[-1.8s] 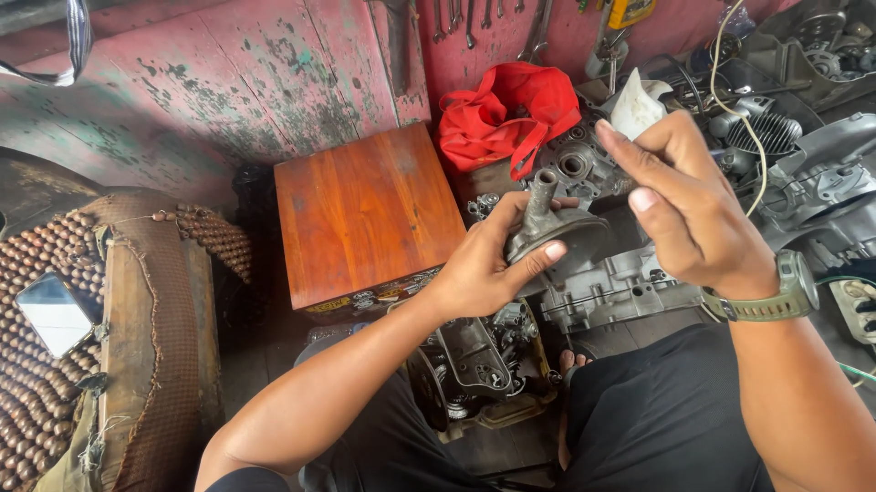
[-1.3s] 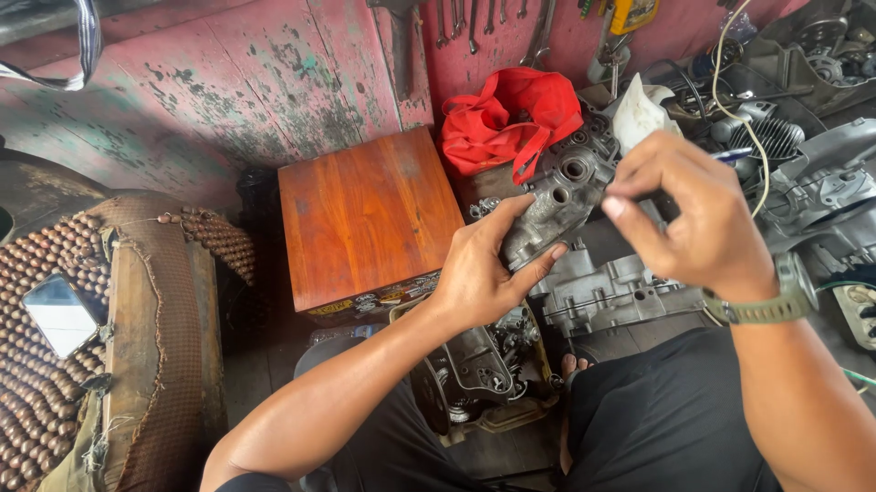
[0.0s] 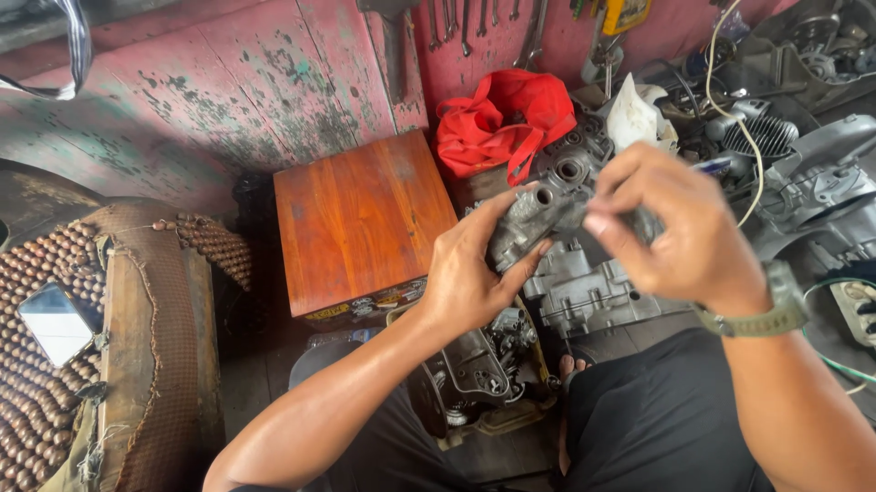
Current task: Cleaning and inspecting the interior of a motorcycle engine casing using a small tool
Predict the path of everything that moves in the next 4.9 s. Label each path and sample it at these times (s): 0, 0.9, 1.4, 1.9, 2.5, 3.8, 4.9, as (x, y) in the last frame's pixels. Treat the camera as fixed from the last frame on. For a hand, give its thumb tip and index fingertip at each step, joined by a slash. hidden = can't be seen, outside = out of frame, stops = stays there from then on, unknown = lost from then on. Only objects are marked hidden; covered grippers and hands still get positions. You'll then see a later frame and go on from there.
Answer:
round grey metal engine cover: (534, 224) (532, 233) (550, 218) (545, 230) (543, 229) (553, 257) (527, 232)
small blue-handled brush: (709, 168) (696, 183) (777, 186) (739, 176) (698, 165) (663, 160) (633, 164)
left hand: (546, 248)/(528, 190) (547, 255)/(534, 200) (552, 262)/(538, 212) (554, 265)/(534, 212) (542, 269)/(535, 205) (546, 298)/(548, 215) (476, 198)/(491, 175)
right hand: (592, 215)/(605, 221) (582, 234)/(595, 235) (630, 171)/(644, 180) (591, 229)/(596, 224) (593, 222)/(583, 218) (589, 220)/(578, 246) (653, 171)/(648, 160)

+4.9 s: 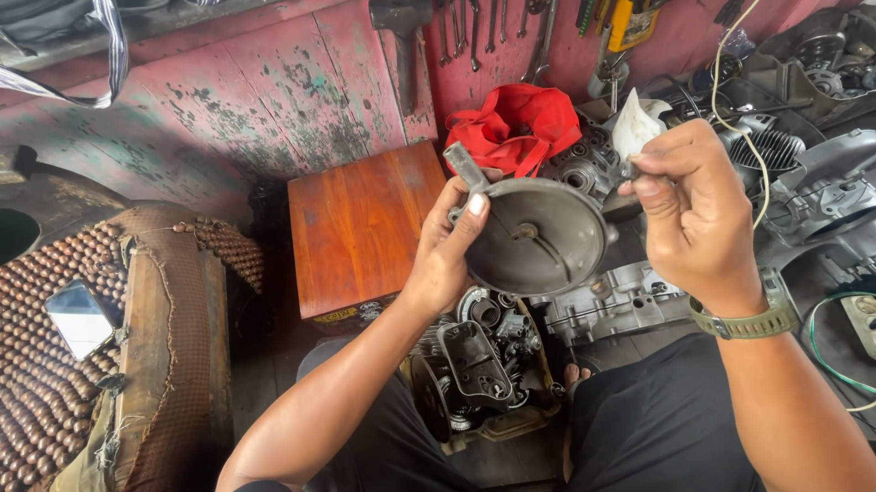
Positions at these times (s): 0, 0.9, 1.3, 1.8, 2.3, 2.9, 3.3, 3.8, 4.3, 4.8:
round grey metal engine cover: (531, 235) (529, 207) (537, 239) (510, 255) (518, 248) (512, 248) (515, 250) (511, 247) (509, 246) (498, 243)
small blue-handled brush: (632, 171) (616, 169) (614, 188) (600, 189) (685, 202) (732, 192) (687, 202) (722, 195) (747, 192) (750, 188)
left hand: (483, 201)/(498, 180) (450, 188)/(479, 161) (429, 194)/(549, 194) (430, 207)/(540, 199) (455, 212)/(545, 190) (455, 226)/(541, 198) (451, 217)/(514, 208) (445, 223)/(530, 188) (446, 219)/(498, 206) (450, 232)/(527, 189)
right hand: (650, 178)/(646, 168) (595, 190)/(601, 164) (588, 197)/(586, 176) (616, 210)/(595, 148) (605, 235)/(580, 239) (624, 197)/(585, 211) (586, 232)/(559, 236) (586, 207)/(571, 225) (594, 194)/(582, 213) (649, 178)/(610, 200)

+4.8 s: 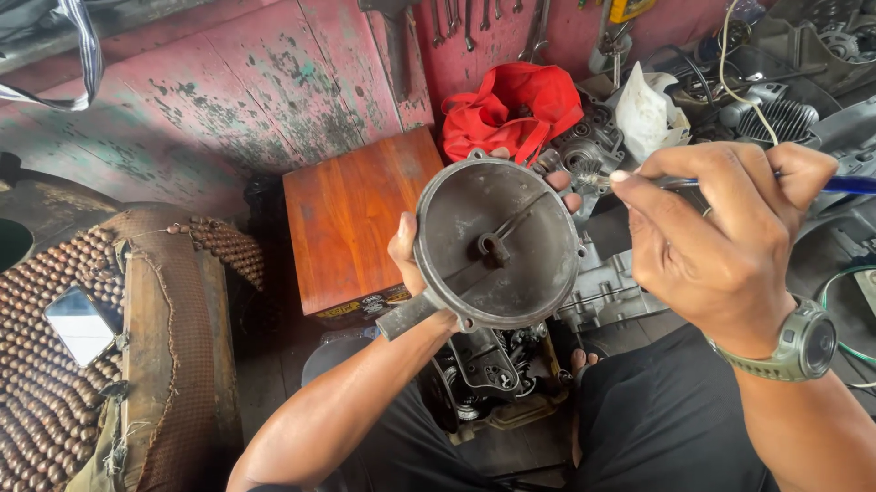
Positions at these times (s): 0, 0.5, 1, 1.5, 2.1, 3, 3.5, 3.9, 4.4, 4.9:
round grey metal engine cover: (497, 242) (499, 247) (520, 265) (516, 261) (515, 265) (511, 260) (517, 262) (515, 264) (513, 243) (524, 249)
small blue-handled brush: (772, 178) (802, 191) (739, 209) (737, 210) (728, 190) (706, 187) (702, 200) (688, 215) (710, 174) (706, 185)
left hand: (445, 234)/(527, 182) (446, 267)/(516, 173) (483, 310)/(516, 175) (482, 305)/(504, 170) (469, 282)/(504, 159) (463, 286)/(507, 164) (465, 288)/(507, 165) (484, 306)/(506, 164) (452, 251)/(502, 174) (458, 245)/(525, 203)
right hand: (659, 169)/(616, 193) (634, 191)/(600, 212) (587, 205)/(558, 217) (568, 200)/(554, 211) (578, 208)/(556, 225) (653, 178)/(629, 193) (583, 203)/(566, 208) (560, 220)/(551, 220) (647, 176)/(630, 177) (589, 196)/(578, 212)

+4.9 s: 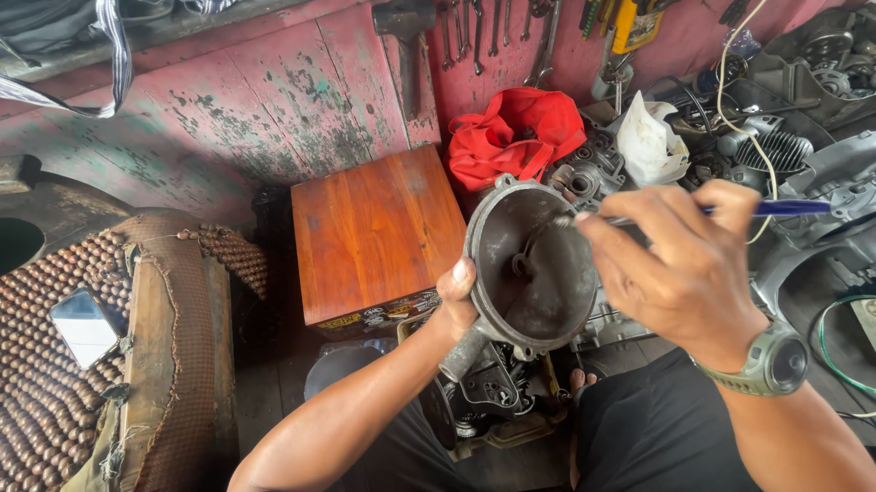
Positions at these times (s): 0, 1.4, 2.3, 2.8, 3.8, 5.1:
round grey metal engine cover: (531, 265) (520, 257) (524, 260) (540, 271) (520, 257) (547, 279)
small blue-handled brush: (708, 210) (698, 207) (721, 214) (694, 214) (836, 221) (791, 211)
left hand: (468, 259)/(533, 221) (457, 254)/(525, 200) (466, 255)/(518, 220) (499, 282)/(532, 202) (441, 250)/(493, 208) (489, 256)/(538, 238)
right hand: (596, 216)/(585, 231) (655, 194)/(631, 214) (610, 210)/(593, 229) (591, 234)/(578, 240) (682, 191)/(672, 180) (634, 196)/(609, 219)

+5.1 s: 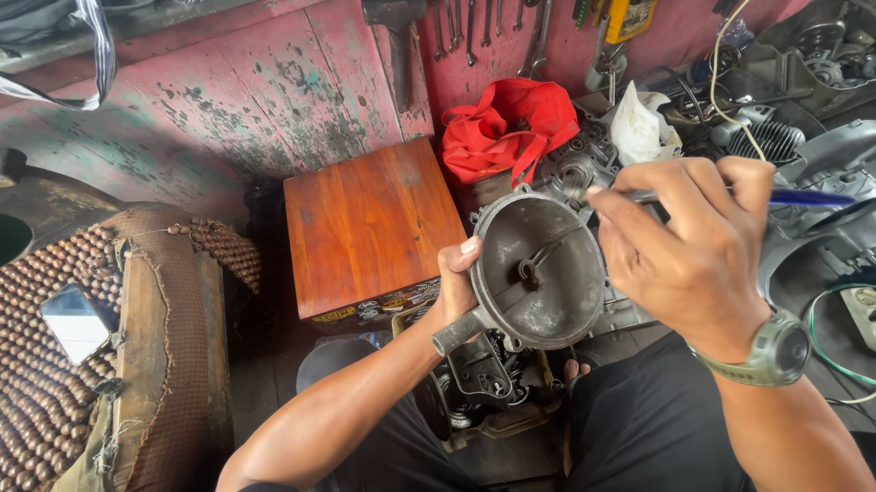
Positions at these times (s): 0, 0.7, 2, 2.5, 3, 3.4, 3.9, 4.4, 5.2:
round grey metal engine cover: (537, 269) (538, 272) (538, 284) (535, 275) (547, 289) (547, 288) (545, 290) (539, 283) (538, 284)
small blue-handled brush: (773, 195) (708, 184) (690, 193) (698, 189) (690, 195) (698, 200) (699, 206) (700, 206) (722, 211)
left hand: (478, 247)/(527, 228) (482, 244)/(528, 228) (491, 258)/(543, 245) (487, 256)/(542, 237) (512, 276)/(551, 224) (510, 275)/(558, 217) (500, 276)/(554, 219) (495, 274)/(537, 218) (492, 273)/(530, 229)
right hand: (619, 183)/(595, 207) (561, 207)/(555, 217) (555, 217)/(562, 234) (567, 214)/(576, 231) (566, 221)/(591, 240) (568, 226)/(592, 241) (574, 223)/(541, 225) (556, 223)/(563, 231) (557, 237)/(597, 224)

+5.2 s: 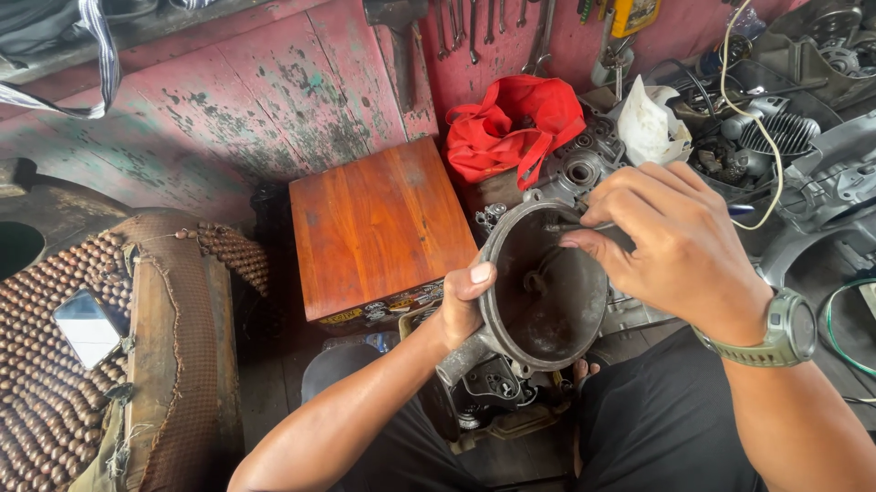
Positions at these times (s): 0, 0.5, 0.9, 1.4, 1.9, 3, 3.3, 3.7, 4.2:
round grey metal engine cover: (542, 284) (544, 287) (559, 304) (555, 305) (549, 300) (517, 238) (512, 228) (504, 216) (502, 212)
small blue-handled brush: (730, 209) (732, 200) (723, 192) (720, 194) (732, 192) (638, 196) (628, 200) (621, 197) (599, 206)
left hand: (495, 274)/(534, 229) (502, 276)/(556, 223) (523, 283)/(573, 235) (517, 284)/(577, 234) (509, 281)/(566, 236) (441, 224)/(496, 197) (440, 223)/(493, 187) (446, 226)/(498, 195) (453, 223)/(502, 201)
right hand: (560, 237)/(601, 224) (563, 237)/(609, 219) (560, 246)/(614, 236) (549, 243)/(621, 251) (556, 234)/(625, 244) (606, 192)/(617, 185) (604, 191)/(612, 181) (601, 194)/(599, 183) (588, 204)/(579, 195)

